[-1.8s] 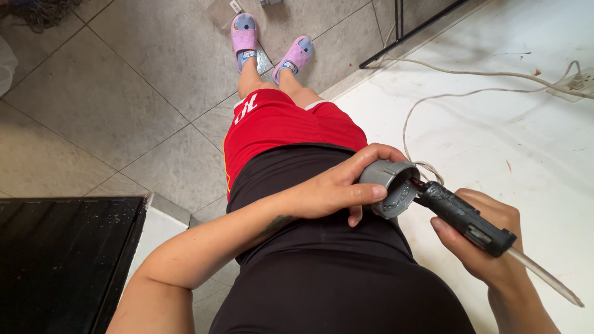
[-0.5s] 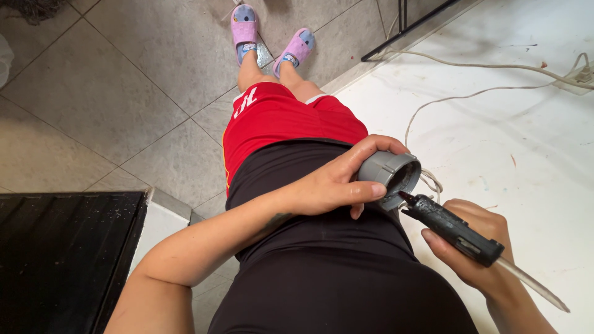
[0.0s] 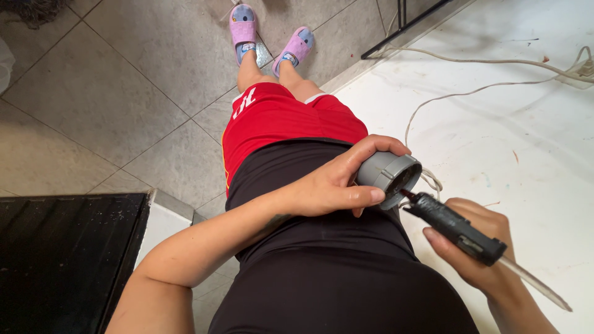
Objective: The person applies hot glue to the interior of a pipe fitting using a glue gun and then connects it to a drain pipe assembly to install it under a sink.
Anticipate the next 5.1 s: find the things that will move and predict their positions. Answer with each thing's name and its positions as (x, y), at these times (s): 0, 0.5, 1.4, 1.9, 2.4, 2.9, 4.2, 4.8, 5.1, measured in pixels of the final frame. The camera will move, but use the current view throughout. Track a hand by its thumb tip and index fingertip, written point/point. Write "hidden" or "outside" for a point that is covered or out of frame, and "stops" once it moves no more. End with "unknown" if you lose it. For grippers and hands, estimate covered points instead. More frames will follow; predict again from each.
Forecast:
gray plastic pipe fitting: (390, 179) (390, 178) (382, 164) (386, 169) (377, 165) (375, 194) (382, 213) (383, 209) (384, 203)
black hot glue gun: (457, 228) (450, 227) (533, 220) (516, 255) (506, 244) (471, 229) (462, 229) stops
left hand: (383, 198)/(404, 151) (385, 199)/(402, 154) (351, 149)/(400, 135) (356, 148)/(410, 145) (361, 129)/(399, 156) (383, 144)/(381, 206) (410, 174)/(383, 230) (409, 169)/(377, 226) (406, 163)/(372, 221)
right hand: (427, 231)/(443, 238) (421, 229)/(435, 228) (487, 230)/(495, 192) (460, 257)/(465, 224) (453, 244)/(462, 213) (444, 239)/(454, 220) (466, 223)/(471, 209) (456, 231)/(470, 213) (459, 234)/(476, 218)

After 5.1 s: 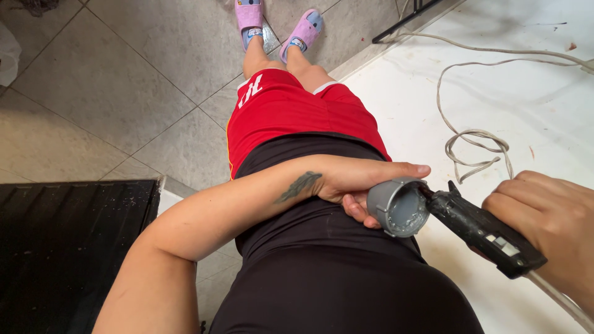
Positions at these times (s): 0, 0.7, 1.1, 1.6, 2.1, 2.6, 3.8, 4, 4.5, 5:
gray plastic pipe fitting: (399, 207) (394, 182) (380, 144) (381, 179) (378, 183) (376, 185) (382, 195) (387, 194) (400, 188) (404, 183)
black hot glue gun: (483, 232) (537, 182) (486, 202) (446, 224) (437, 219) (433, 220) (464, 251) (461, 249) (461, 235) (465, 230)
left hand: (424, 167)/(386, 224) (393, 130)/(412, 171) (372, 98)/(383, 157) (387, 137)/(390, 189) (387, 142)/(365, 194) (385, 145)/(369, 192) (395, 154)/(402, 192) (401, 152)/(405, 194) (414, 148)/(409, 186) (419, 142)/(412, 184)
right hand: (475, 238)/(495, 223) (495, 193)/(503, 167) (453, 206)/(458, 195) (426, 222)/(438, 210) (415, 213)/(429, 214) (413, 219)/(432, 219) (434, 252)/(444, 234) (435, 248)/(446, 236) (437, 228)/(461, 238) (442, 223)/(468, 236)

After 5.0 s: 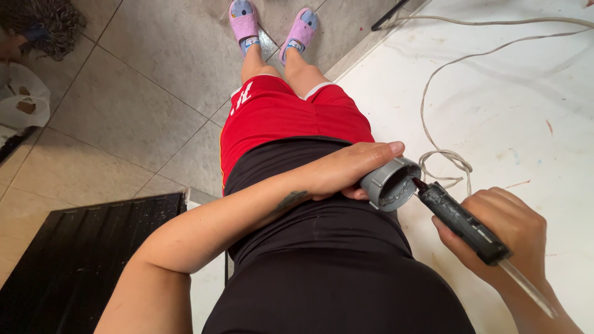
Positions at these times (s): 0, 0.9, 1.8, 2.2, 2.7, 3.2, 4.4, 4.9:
gray plastic pipe fitting: (391, 183) (357, 165) (342, 186) (347, 176) (359, 171) (366, 172) (350, 160) (368, 167)
black hot glue gun: (462, 223) (516, 175) (447, 223) (395, 233) (398, 227) (403, 224) (450, 238) (417, 224)
left hand: (399, 141)/(401, 182) (363, 121)/(372, 160) (352, 142)/(369, 174) (349, 136)/(366, 160) (358, 133)/(377, 155) (364, 137)/(380, 153) (346, 113)/(377, 144) (357, 126)/(389, 148)
right hand: (439, 217)/(465, 228) (475, 172)/(498, 149) (422, 229)/(424, 195) (377, 242)/(379, 225) (376, 233)/(384, 223) (380, 226)/(394, 231) (413, 244)/(412, 212) (388, 235)/(383, 217)

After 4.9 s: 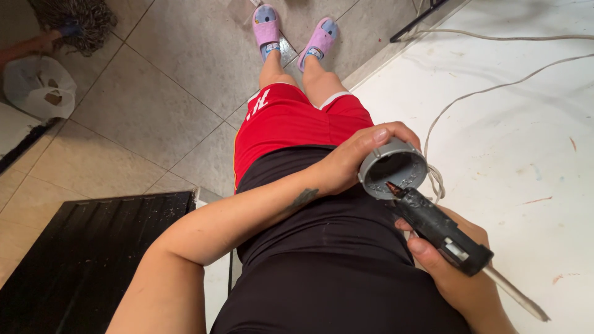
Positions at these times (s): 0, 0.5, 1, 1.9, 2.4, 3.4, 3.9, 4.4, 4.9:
gray plastic pipe fitting: (393, 170) (391, 163) (397, 162) (399, 158) (390, 141) (337, 48) (316, 34) (335, 38) (424, 29)
black hot glue gun: (440, 230) (440, 229) (435, 223) (449, 222) (475, 221) (416, 21) outside outside outside
left hand: (385, 128)/(414, 152) (369, 137)/(407, 141) (374, 144)/(407, 143) (374, 142)/(408, 140) (367, 118)/(397, 115) (314, 36)/(338, 29) (296, 21)/(315, 21) (320, 24)/(335, 25) (416, 6)/(432, 13)
right hand: (409, 239)/(404, 221) (410, 237)/(402, 224) (410, 229)/(405, 229) (422, 225)/(422, 228) (438, 211)/(455, 204) (405, 39)/(421, 27) (349, 13)/(365, 3) (357, 36)/(365, 30) outside

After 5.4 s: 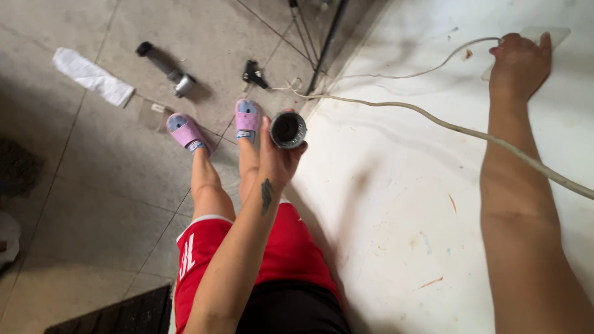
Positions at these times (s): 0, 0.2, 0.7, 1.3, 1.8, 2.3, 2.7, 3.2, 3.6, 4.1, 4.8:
gray plastic pipe fitting: (288, 130) (280, 145) (186, 264) outside outside outside outside outside outside outside outside
left hand: (264, 118)/(291, 113) (255, 132)/(285, 125) (149, 269)/(172, 235) outside outside outside outside outside outside outside (576, 250)/(579, 246)
right hand: (506, 51)/(502, 55) (479, 57)/(492, 54) (288, 172)/(288, 153) outside outside outside outside outside outside outside outside

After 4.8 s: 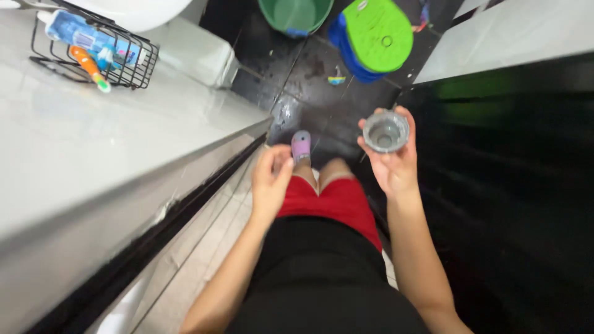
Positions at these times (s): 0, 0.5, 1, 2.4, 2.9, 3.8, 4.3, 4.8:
gray plastic pipe fitting: (385, 132) (360, 33) (390, 36) (347, 27) (338, 66) (308, 176) (267, 292) outside
left hand: (291, 161)/(288, 151) (274, 73)/(268, 63) (286, 54)/(281, 47) (273, 64)/(263, 59) (265, 59)/(252, 54) (275, 247)/(266, 249) outside outside
right hand: (382, 159)/(399, 109) (372, 45)/(365, 15) (398, 41)/(390, 29) (358, 31)/(344, 19) (347, 69)/(336, 60) (334, 175)/(282, 166) (284, 293)/(246, 286) outside

